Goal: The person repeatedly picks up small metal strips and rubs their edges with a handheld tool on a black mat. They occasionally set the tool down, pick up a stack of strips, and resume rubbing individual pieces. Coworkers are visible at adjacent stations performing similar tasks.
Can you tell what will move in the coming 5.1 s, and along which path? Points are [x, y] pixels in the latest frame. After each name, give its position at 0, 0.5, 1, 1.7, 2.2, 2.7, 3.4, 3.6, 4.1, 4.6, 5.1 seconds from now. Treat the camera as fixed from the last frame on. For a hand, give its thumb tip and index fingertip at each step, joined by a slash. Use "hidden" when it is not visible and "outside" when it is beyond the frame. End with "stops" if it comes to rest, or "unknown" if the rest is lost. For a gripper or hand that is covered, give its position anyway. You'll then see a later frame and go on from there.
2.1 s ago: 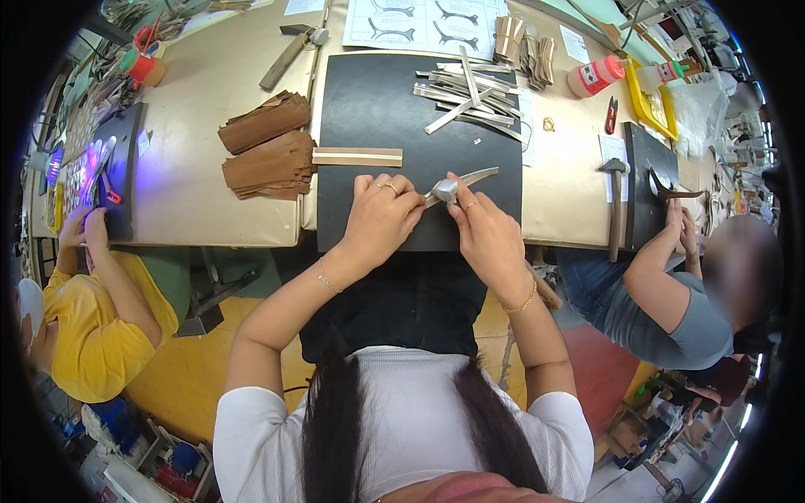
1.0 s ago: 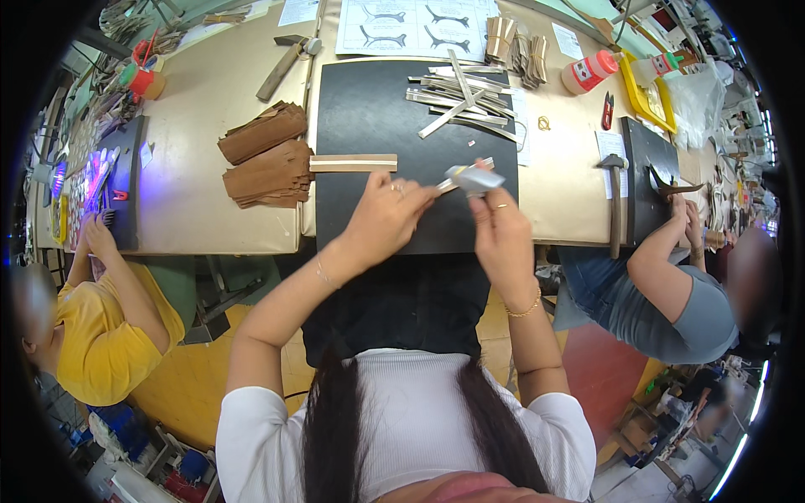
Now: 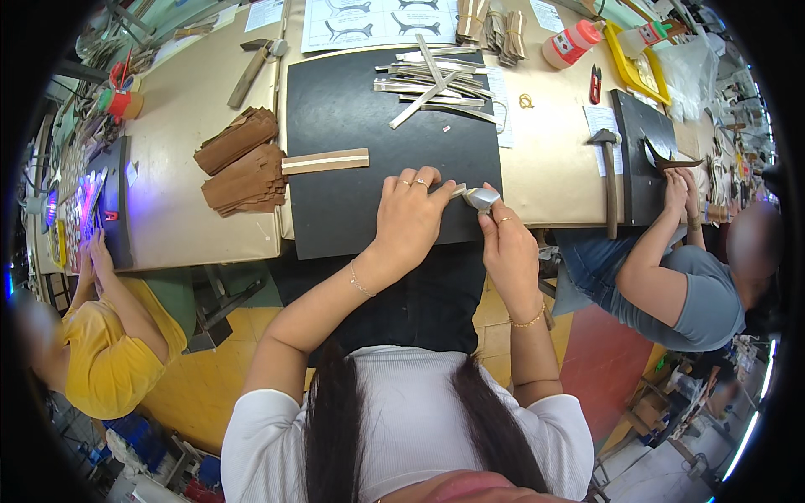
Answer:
steel hammer with yellow rubber band: [481, 199] [483, 192] [481, 183] [474, 182] [470, 188] [466, 193] [463, 192] [460, 200] [454, 206] [472, 179] [469, 172]
narrow folded beige strip: [455, 192] [461, 189] [462, 190] [453, 193] [448, 196] [443, 200] [441, 202] [436, 205] [433, 208] [445, 186] [444, 184]
left hand: [440, 200]/[453, 184] [445, 207]/[454, 187] [450, 210]/[451, 195] [431, 203]/[446, 197] [434, 207]/[446, 196] [431, 209]/[442, 198] [422, 219]/[434, 208] [418, 218]/[431, 208] [411, 224]/[424, 212] [421, 203]/[435, 191] [418, 201]/[432, 190]
right hand: [482, 215]/[486, 184] [485, 210]/[490, 179] [483, 202]/[487, 166] [476, 198]/[480, 167] [472, 204]/[475, 170] [467, 209]/[470, 173] [460, 213]/[463, 173] [462, 218]/[462, 179] [460, 224]/[458, 186] [469, 202]/[475, 160] [463, 196]/[467, 154]

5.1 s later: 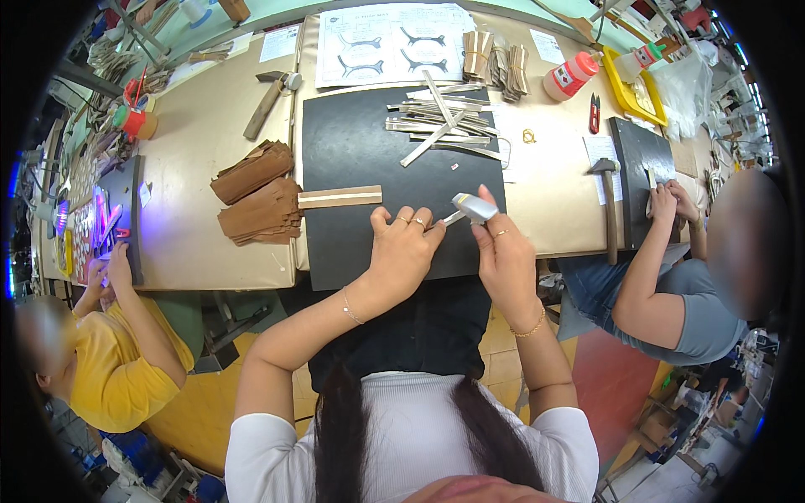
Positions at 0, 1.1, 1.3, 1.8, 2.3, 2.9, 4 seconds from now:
steel hammer with yellow rubber band: [475, 207] [459, 214] [455, 221] [456, 214] [436, 228] [437, 229] [431, 215]
left hand: [427, 235]/[440, 224] [424, 239]/[434, 230] [423, 239]/[425, 230] [417, 245]/[426, 236] [417, 244]/[419, 239] [414, 250]/[412, 246] [410, 264]/[419, 243]
right hand: [470, 230]/[474, 190] [458, 234]/[458, 196] [461, 238]/[459, 201] [451, 237]/[450, 200] [444, 243]/[442, 206] [445, 246]/[441, 205] [436, 239]/[432, 199]

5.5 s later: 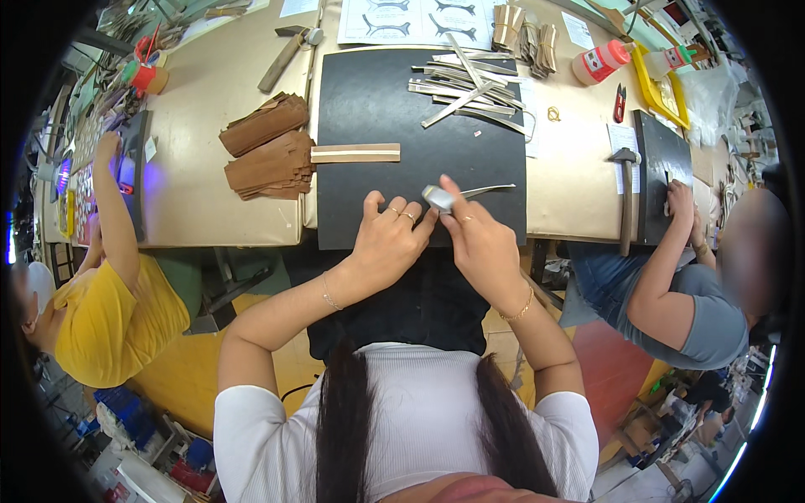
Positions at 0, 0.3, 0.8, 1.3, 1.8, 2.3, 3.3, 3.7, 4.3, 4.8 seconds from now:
steel hammer with yellow rubber band: [439, 199] [494, 180] [529, 196] [500, 198] [497, 199] [494, 197] [485, 180] [476, 165] [476, 156] [472, 141]
brown strip with white center tape: [356, 153] [356, 153] [356, 153] [356, 153] [356, 153] [356, 153] [447, 171] [446, 161] [454, 157] [456, 159]
narrow folded cream strip: [464, 60] [464, 60] [464, 60] [464, 60] [445, 63] [491, 55] hidden hidden hidden hidden
left hand: [423, 230]/[431, 210] [431, 207]/[439, 186] [449, 175]/[452, 172] [443, 38]/[455, 30] [456, 46]/[430, 47] [481, 71]/[477, 57] [443, 178]/[448, 165] [444, 166]/[451, 147] [443, 168]/[450, 159] [446, 170]/[447, 161]
right hand: [446, 215]/[447, 173] [489, 197]/[494, 163] [522, 210]/[528, 184] [497, 209]/[499, 188] [495, 208]/[499, 182] [494, 208]/[497, 184] [489, 201]/[496, 163] [481, 183]/[488, 147] [481, 173]/[486, 137] [476, 159]/[482, 119]

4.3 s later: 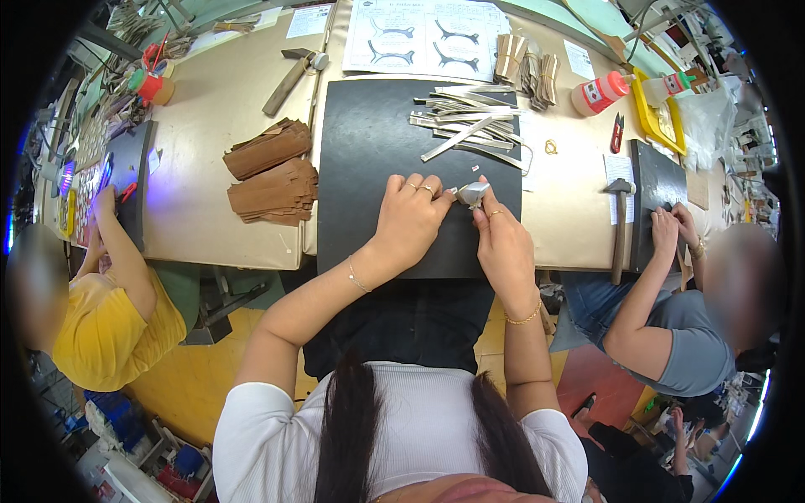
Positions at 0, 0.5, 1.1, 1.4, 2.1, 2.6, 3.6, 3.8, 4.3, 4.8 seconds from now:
steel hammer with yellow rubber band: [473, 194] [470, 179] [462, 182] [461, 182] [446, 193] [441, 193] [422, 207] [426, 204] [418, 204] [399, 221]
brown strip with white center tape: [452, 192] [453, 195] [449, 198] [445, 198] [431, 208] [430, 207] [418, 215] [418, 215] [415, 216] [426, 210]
left hand: [441, 204]/[448, 195] [443, 206]/[445, 197] [432, 207]/[441, 201] [428, 209]/[435, 203] [419, 214]/[426, 207] [411, 221]/[419, 212] [400, 230]/[407, 220] [395, 234]/[401, 224] [390, 236]/[395, 229] [388, 238]/[388, 233]
right hand: [477, 210]/[484, 175] [473, 197]/[481, 157] [464, 205]/[468, 166] [466, 202]/[471, 162] [454, 212]/[456, 172] [449, 214]/[450, 174] [434, 226]/[432, 185] [437, 225]/[433, 184] [427, 228]/[424, 185] [413, 238]/[407, 196]

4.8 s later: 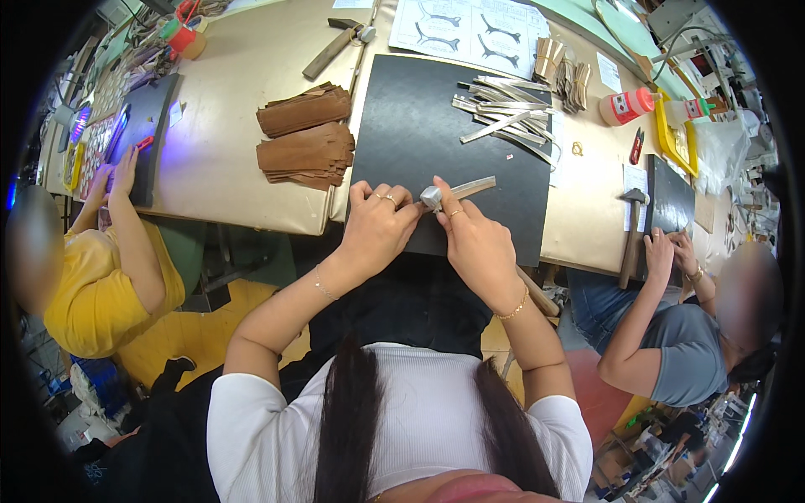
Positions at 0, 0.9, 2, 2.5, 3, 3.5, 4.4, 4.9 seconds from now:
steel hammer with yellow rubber band: [431, 197] [425, 188] [542, 251] [584, 245] [596, 245] [619, 256] [564, 238] [500, 203]
brown strip with white center tape: [453, 194] [448, 196] [436, 175] [438, 217] [452, 215] [452, 203] [464, 201] [470, 199]
left hand: [416, 215]/[417, 210] [407, 221]/[400, 217] [426, 234]/[430, 225] [435, 226]/[433, 211] [446, 217]/[450, 211] [444, 204]/[450, 194] [455, 204]/[460, 191] [461, 205]/[467, 193]
right hand: [443, 216]/[443, 174] [432, 223]/[430, 173] [510, 240]/[537, 209] [553, 241]/[572, 203] [566, 234]/[584, 203] [595, 251]/[605, 216] [534, 243]/[572, 209] [503, 221]/[510, 199]

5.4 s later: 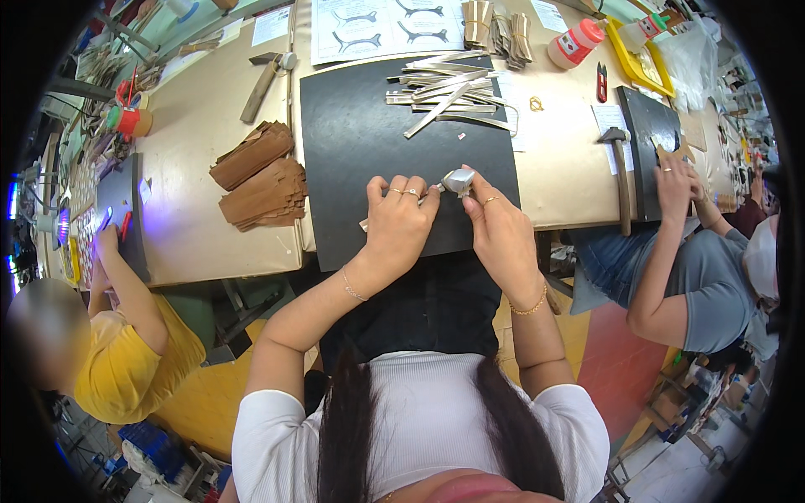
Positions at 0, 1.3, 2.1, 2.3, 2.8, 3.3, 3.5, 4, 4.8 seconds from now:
steel hammer with yellow rubber band: [458, 181] [443, 184] [429, 189] [430, 189] [453, 165] [446, 166] [441, 176] [435, 173] [442, 171]
brown strip with white center tape: [429, 191] [426, 195] [417, 202] [416, 203] [435, 186] [431, 187] stops
left hand: [428, 201]/[434, 191] [415, 207]/[424, 197] [406, 214]/[413, 205] [404, 215]/[410, 205] [417, 203]/[424, 192] [417, 201]/[420, 196] stops
right hand: [466, 198]/[467, 167] [453, 202]/[449, 164] [441, 208]/[435, 171] [442, 208]/[436, 171] [454, 191]/[454, 148] [452, 190]/[449, 148] [454, 195]/[448, 155] [445, 195]/[443, 154] [447, 196]/[447, 151]

